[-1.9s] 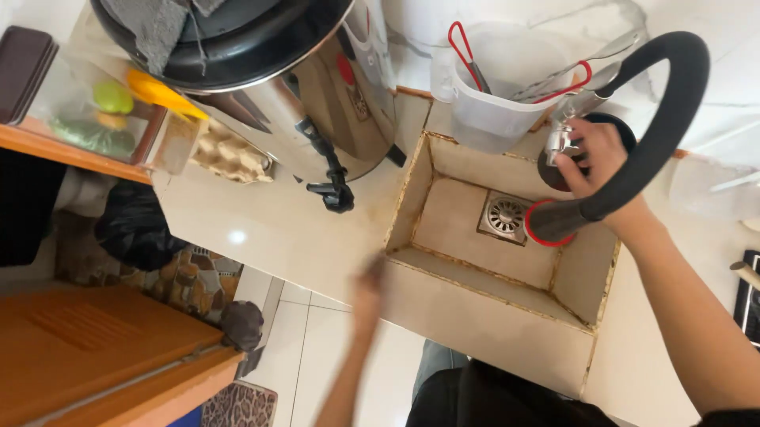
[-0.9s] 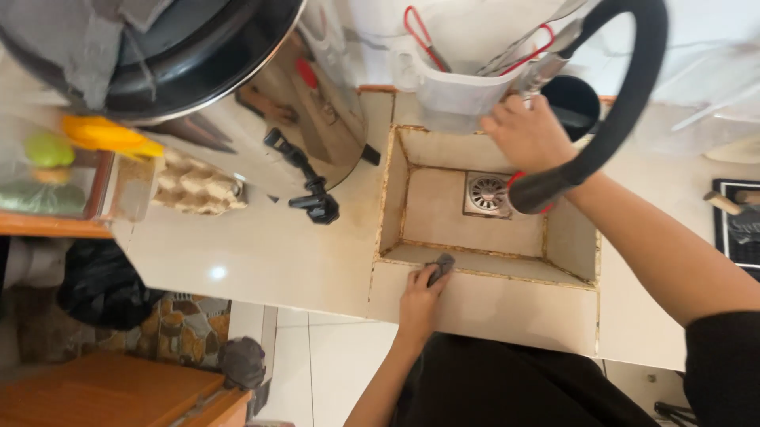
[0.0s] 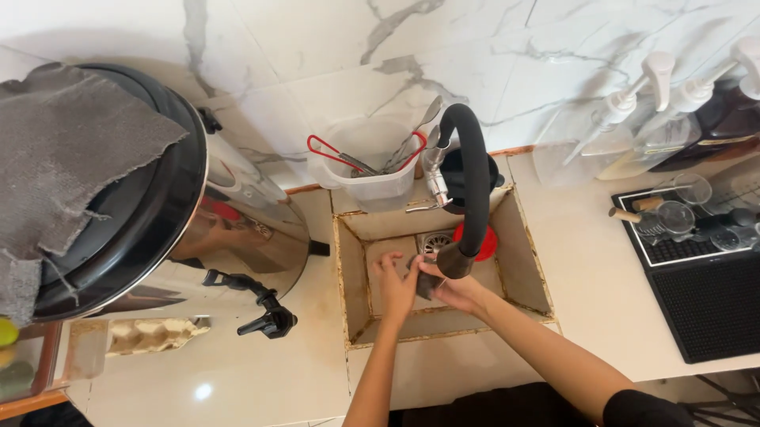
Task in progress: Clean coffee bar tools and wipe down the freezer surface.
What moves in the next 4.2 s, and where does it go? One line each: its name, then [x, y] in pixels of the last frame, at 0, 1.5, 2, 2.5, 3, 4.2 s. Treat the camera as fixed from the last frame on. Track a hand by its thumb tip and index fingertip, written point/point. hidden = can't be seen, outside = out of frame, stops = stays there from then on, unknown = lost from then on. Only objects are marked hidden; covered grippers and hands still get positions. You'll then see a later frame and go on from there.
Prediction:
small grey cleaning cloth: [426, 280] [406, 291] [433, 290] [434, 291] [416, 281] [432, 290]
left hand: [415, 258]/[403, 255] [392, 286]/[396, 281] [421, 279]/[414, 263] [425, 287]/[422, 281] [429, 285]/[419, 268] [411, 248]/[417, 245]
right hand: [429, 260]/[420, 255] [442, 260]/[436, 256] [421, 274]/[417, 260] [437, 274]/[434, 267] [423, 267]/[421, 262] [431, 253]/[417, 259]

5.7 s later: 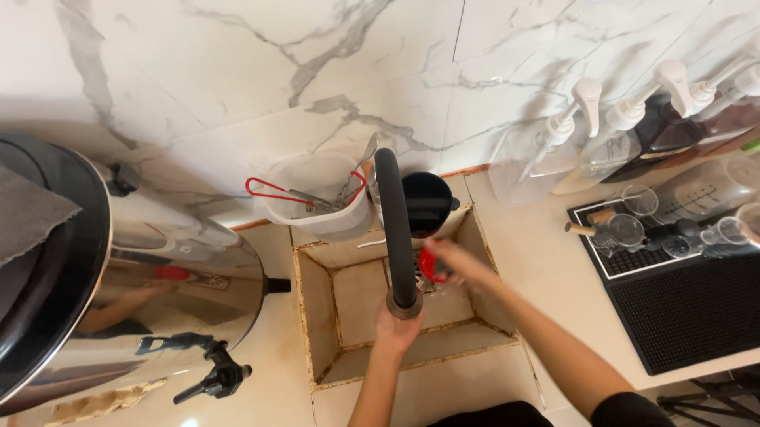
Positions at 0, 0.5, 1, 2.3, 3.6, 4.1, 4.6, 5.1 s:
small grey cleaning cloth: [441, 268] [484, 217] [505, 248] [528, 363] [252, 423] [384, 313] [442, 349] [427, 355]
left hand: [393, 293]/[406, 285] [360, 245]/[370, 232] [369, 230]/[367, 225] [302, 365]/[304, 352] outside outside/[313, 422] [370, 378]/[379, 368] [378, 368]/[386, 359]
right hand: [428, 244]/[432, 251] [504, 237]/[481, 213] [526, 249]/[517, 231] [560, 384]/[532, 356] [281, 424]/[258, 418] [383, 291]/[372, 296] [435, 301]/[440, 335] [421, 309]/[425, 335]

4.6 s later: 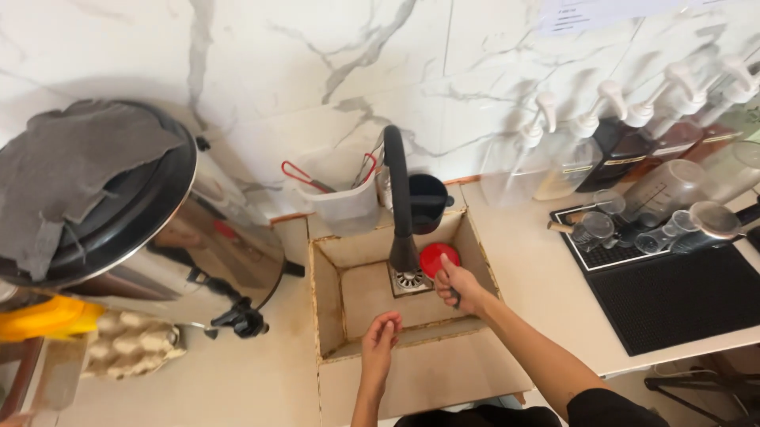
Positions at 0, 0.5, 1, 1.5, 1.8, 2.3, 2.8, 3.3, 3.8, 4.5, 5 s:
small grey cleaning cloth: [454, 294] [441, 297] [427, 299] [439, 302] [428, 280] [425, 265] [435, 286] [440, 296] [506, 246] [503, 260] [494, 299]
left hand: [390, 323]/[397, 316] [396, 317]/[402, 311] [414, 294]/[408, 280] [422, 302]/[419, 301] [420, 286]/[414, 284] [429, 285]/[424, 278] [427, 285]/[433, 281] [442, 304]/[431, 278] [415, 287]/[417, 279] [462, 271]/[464, 261] [469, 264]/[473, 246]
right hand: [445, 252]/[452, 281] [431, 266]/[436, 289] [424, 286]/[415, 290] [433, 263]/[433, 268] [438, 252]/[429, 263] [442, 273]/[429, 262] [447, 282]/[441, 274] [457, 292]/[443, 278] [532, 255]/[522, 234] [547, 266]/[535, 243] [528, 354]/[525, 344]

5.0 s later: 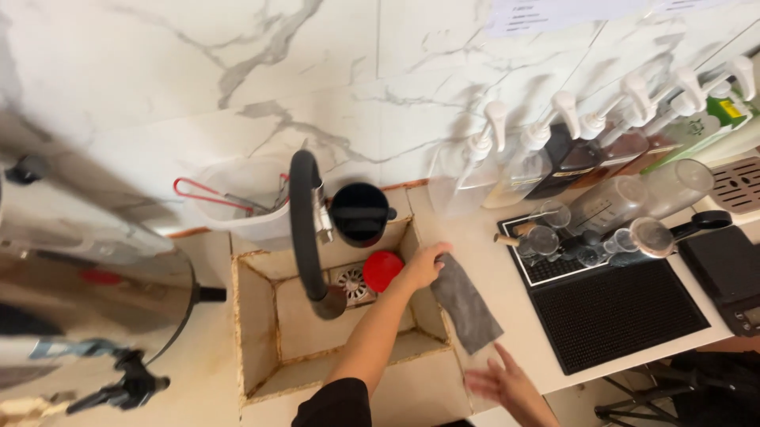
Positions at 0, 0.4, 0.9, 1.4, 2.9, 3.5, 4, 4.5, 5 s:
small grey cleaning cloth: [465, 304] [458, 288] [470, 278] [461, 274] hidden hidden [464, 274] [464, 274] [430, 270]
black cylindrical coffee tool: hidden hidden hidden hidden outside outside outside [752, 403] [566, 303]
left hand: [444, 260]/[450, 242] [450, 247]/[458, 248] [460, 257]/[469, 248] [390, 293]/[407, 262] outside outside [690, 398]/[695, 395] [437, 268]/[441, 258] [423, 249]/[413, 248]
right hand: [493, 355]/[491, 343] [461, 317]/[458, 289] [454, 296]/[452, 268] [452, 297]/[451, 268] outside outside unknown

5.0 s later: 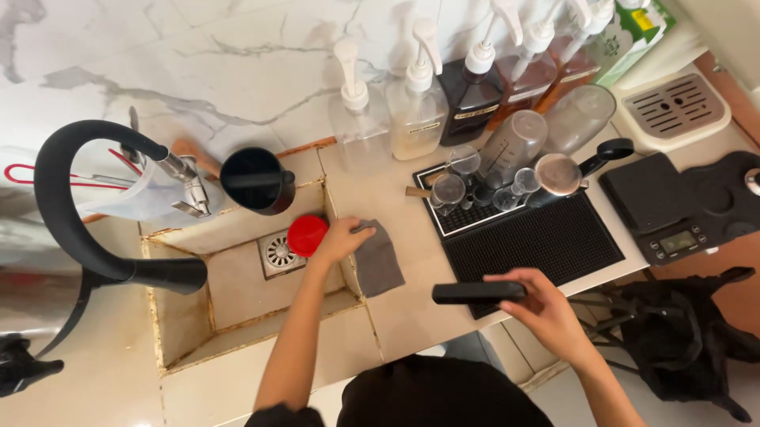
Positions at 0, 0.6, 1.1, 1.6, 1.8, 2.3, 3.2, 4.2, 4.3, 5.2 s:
small grey cleaning cloth: [375, 259] [408, 275] [397, 243] [395, 238] [413, 274] [380, 270] [410, 294] [363, 305] [373, 305] [550, 342]
black cylindrical coffee tool: [479, 292] [409, 262] [413, 269] [413, 287] [401, 268] [386, 285] [432, 285] [489, 218] [490, 218] hidden
left hand: [371, 238]/[363, 237] [406, 281]/[398, 269] [399, 247]/[402, 234] [382, 241]/[399, 235] [394, 276]/[408, 273] [367, 274]/[383, 264] [422, 314]/[419, 303] [341, 306]/[361, 290] [349, 306]/[368, 291] [529, 315]/[558, 325]
right hand: [505, 306]/[506, 281] [423, 262]/[415, 245] [433, 277]/[443, 248] [434, 292]/[415, 318] [426, 279]/[408, 306] [386, 314]/[398, 317] [452, 258]/[449, 265] [483, 216]/[501, 207] [482, 216]/[501, 205] outside

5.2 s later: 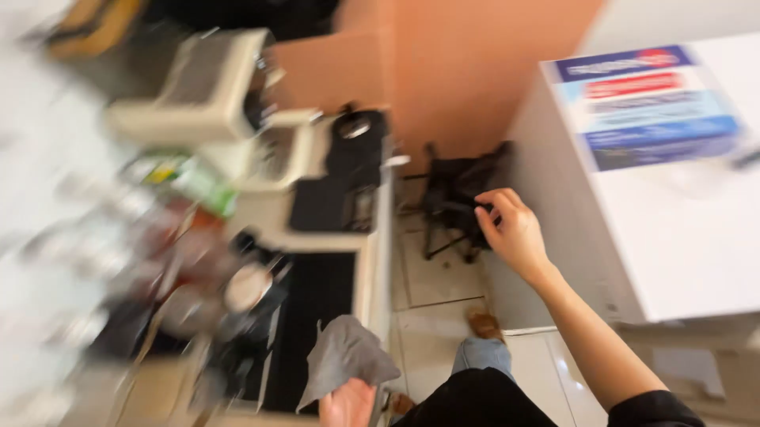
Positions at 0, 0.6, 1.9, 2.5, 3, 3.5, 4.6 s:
small grey cleaning cloth: [347, 358] [481, 250] outside outside outside outside [422, 305]
black milk frother with wire whisk: [747, 159] outside outside outside outside outside hidden
left hand: [320, 363]/[344, 334] [459, 254]/[471, 237] outside/[339, 409] outside outside outside [419, 307]/[418, 294]
right hand: [480, 213]/[481, 204] outside [278, 373]/[287, 391] [256, 397]/[259, 406] outside/[232, 425] [220, 395]/[214, 381] [707, 198]/[755, 176]

